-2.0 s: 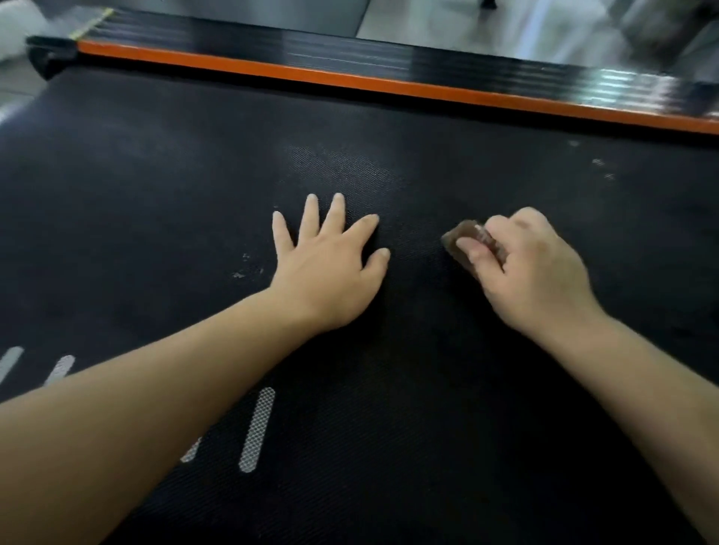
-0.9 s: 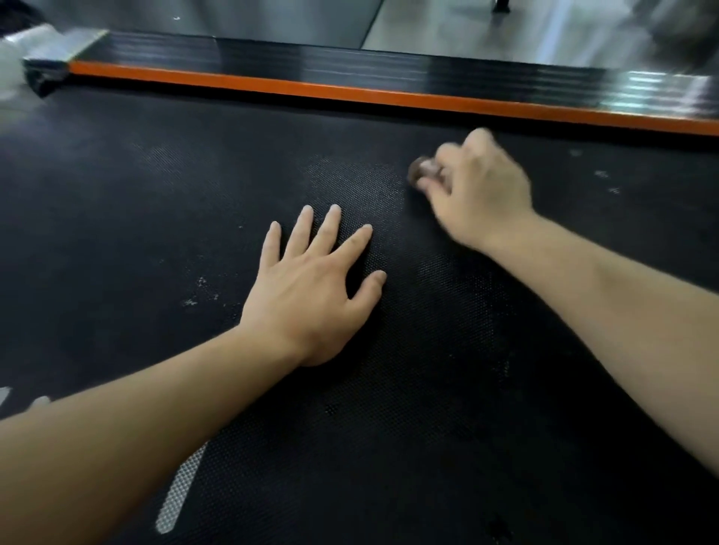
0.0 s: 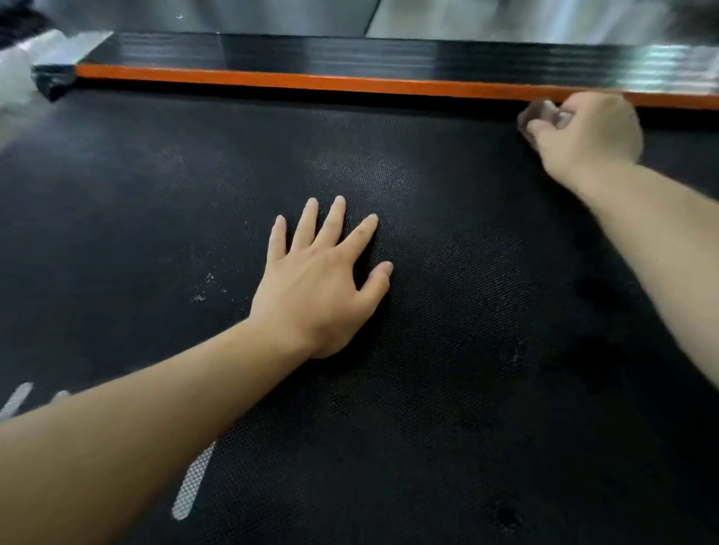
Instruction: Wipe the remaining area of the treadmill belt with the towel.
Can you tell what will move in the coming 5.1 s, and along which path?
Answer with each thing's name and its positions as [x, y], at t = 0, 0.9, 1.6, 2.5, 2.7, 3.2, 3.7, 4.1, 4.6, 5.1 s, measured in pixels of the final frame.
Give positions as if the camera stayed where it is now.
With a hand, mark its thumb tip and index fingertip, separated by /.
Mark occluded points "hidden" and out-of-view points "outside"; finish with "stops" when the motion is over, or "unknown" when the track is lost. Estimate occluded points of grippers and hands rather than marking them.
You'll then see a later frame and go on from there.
small brown towel: [540, 117] [476, 347] [571, 400] [616, 179] [587, 155] [602, 130] [664, 183] outside outside outside
left hand: [386, 261]/[371, 207] [388, 260]/[372, 208] [506, 275]/[482, 225] [525, 279]/[513, 224] [525, 279]/[513, 225] [527, 281]/[512, 226] [525, 281]/[512, 228] [530, 284]/[516, 231] [587, 308]/[527, 246] [613, 319]/[569, 252]
right hand: [529, 111]/[552, 129] [470, 363]/[500, 365] [583, 433]/[589, 419] [599, 185]/[619, 181] [574, 163]/[591, 156] [591, 133]/[610, 130] [645, 195]/[664, 197] outside outside outside

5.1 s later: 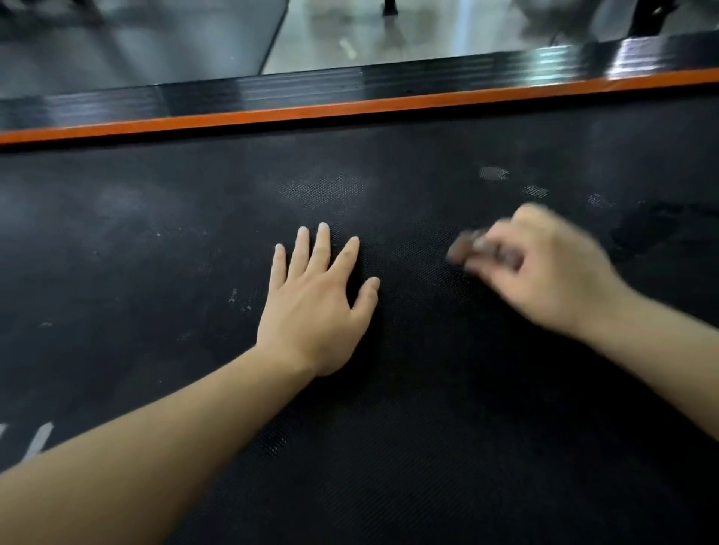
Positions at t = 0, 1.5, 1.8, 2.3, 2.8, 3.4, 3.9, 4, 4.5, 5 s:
small brown towel: [479, 248] [472, 115] [500, 110] [528, 188] [574, 224] [628, 255] [622, 235] [622, 275] [646, 160] [589, 197]
left hand: [372, 277]/[353, 231] [473, 259]/[435, 215] [476, 258]/[434, 215] [478, 259]/[434, 216] [470, 257]/[433, 218] [504, 246]/[468, 217] [531, 241]/[505, 206] [532, 243]/[504, 207] [551, 242]/[520, 209] [573, 242]/[528, 201]
right hand: [467, 260]/[490, 256] [462, 117]/[483, 116] [499, 107]/[519, 107] [519, 186]/[551, 198] [565, 222]/[594, 238] [631, 259]/[632, 256] [620, 243]/[633, 241] [630, 295]/[623, 286] [634, 161]/[649, 168] [585, 212]/[585, 205]

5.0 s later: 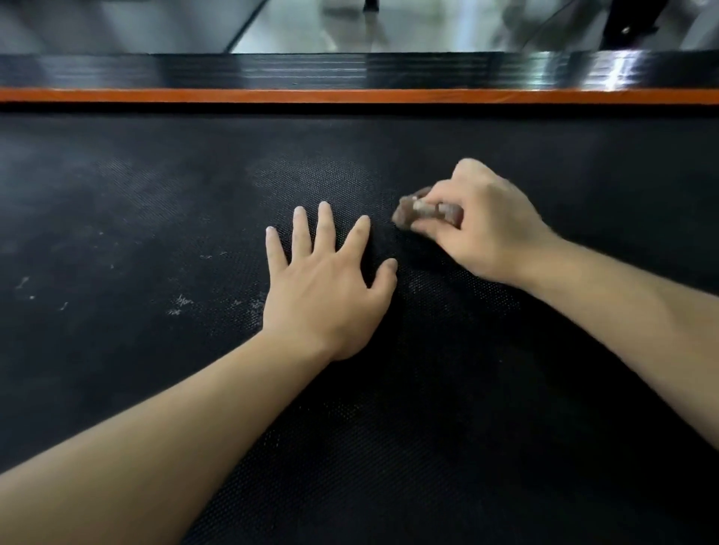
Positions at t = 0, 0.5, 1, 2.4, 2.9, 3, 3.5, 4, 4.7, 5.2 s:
small brown towel: [420, 211] [462, 132] [399, 121] [462, 372] [604, 342] [611, 336] [582, 336] [638, 208] [585, 142] [499, 125]
left hand: [390, 258]/[364, 210] [391, 258]/[363, 209] [390, 258]/[362, 209] [394, 261]/[374, 213] [398, 259]/[377, 226] [438, 265]/[417, 235] [498, 277]/[468, 229] [500, 275]/[468, 228] [512, 275]/[482, 219] [511, 277]/[480, 218]
right hand: [408, 228]/[424, 220] [448, 137]/[467, 143] [390, 126]/[409, 122] [462, 404]/[487, 396] [595, 361]/[612, 356] [604, 352]/[621, 351] [587, 364]/[583, 348] [623, 212]/[647, 220] [572, 145]/[587, 150] [493, 134]/[507, 135]

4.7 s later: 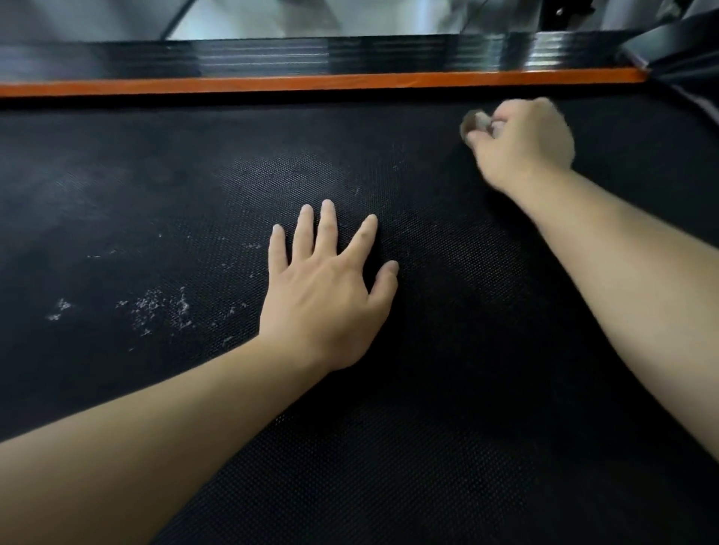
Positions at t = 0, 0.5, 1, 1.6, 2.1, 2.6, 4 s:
small brown towel: [477, 125] [400, 111] [514, 113] [558, 247] [586, 358] [626, 333] [576, 139]
left hand: [394, 259]/[372, 205] [392, 260]/[369, 204] [393, 261]/[370, 206] [392, 263]/[368, 210] [474, 276]/[458, 234] [507, 309]/[494, 244] [509, 292]/[483, 238]
right hand: [465, 129]/[483, 133] [393, 119]/[411, 120] [506, 116]/[527, 126] [542, 257]/[573, 268] [583, 385]/[597, 376] [624, 363]/[636, 357] [561, 147]/[579, 150]

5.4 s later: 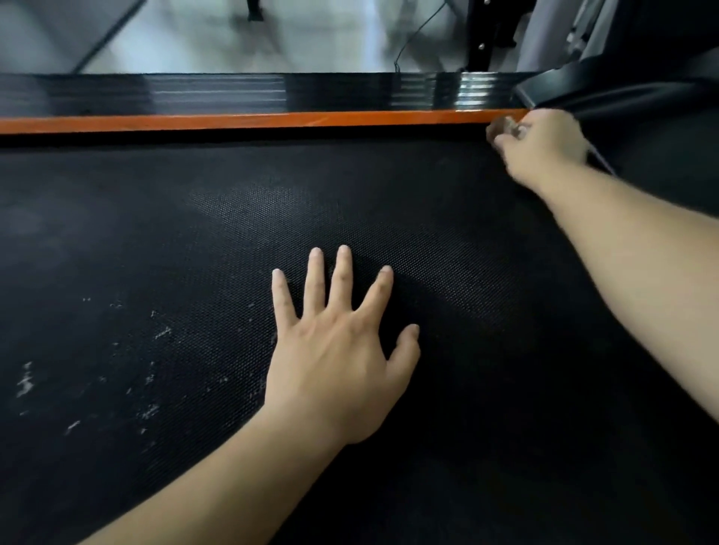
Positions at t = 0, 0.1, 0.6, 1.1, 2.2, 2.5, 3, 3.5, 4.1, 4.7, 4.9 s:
small brown towel: [503, 130] [465, 149] [532, 205] [494, 374] [516, 139] [537, 134] [546, 156] [559, 189] [572, 231] [591, 295] [667, 261]
left hand: [415, 321]/[387, 254] [416, 323]/[387, 256] [415, 324]/[385, 261] [406, 328]/[382, 267] [497, 282]/[460, 230] [499, 282]/[460, 229] [498, 281]/[458, 231] [498, 284]/[458, 233] [496, 284]/[458, 235] [495, 288]/[454, 240] [493, 288]/[455, 242]
right hand: [494, 133]/[513, 143] [459, 156]/[480, 168] [532, 196]/[548, 221] [493, 393]/[528, 407] [509, 143]/[526, 146] [529, 142]/[550, 145] [540, 157]/[557, 163] [552, 197]/[571, 201] [566, 238]/[588, 244] [582, 308]/[611, 316] [655, 263]/[682, 276]

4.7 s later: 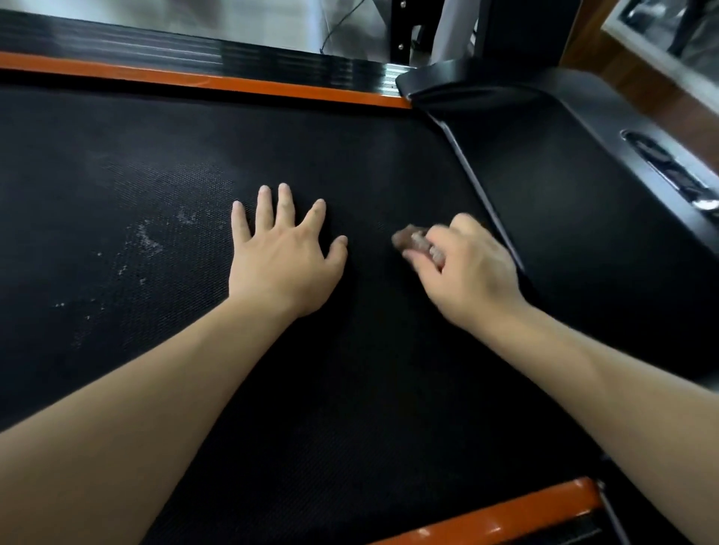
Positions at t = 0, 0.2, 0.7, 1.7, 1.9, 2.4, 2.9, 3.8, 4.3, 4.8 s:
small brown towel: [416, 243] [474, 219] [447, 320] [432, 385] [415, 343] [300, 322] [306, 386] [141, 355] outside [55, 473]
left hand: [341, 236]/[316, 198] [340, 237]/[316, 199] [316, 296]/[304, 244] [69, 470]/[138, 367] [20, 489]/[103, 376] outside/[90, 375] outside/[88, 382] outside outside outside
right hand: [408, 254]/[431, 261] [465, 220]/[486, 232] [440, 334]/[469, 338] [423, 394]/[455, 401] [395, 354]/[433, 350] [286, 334]/[318, 346] [292, 400]/[324, 404] [124, 358]/[150, 373] outside [43, 467]/[72, 492]

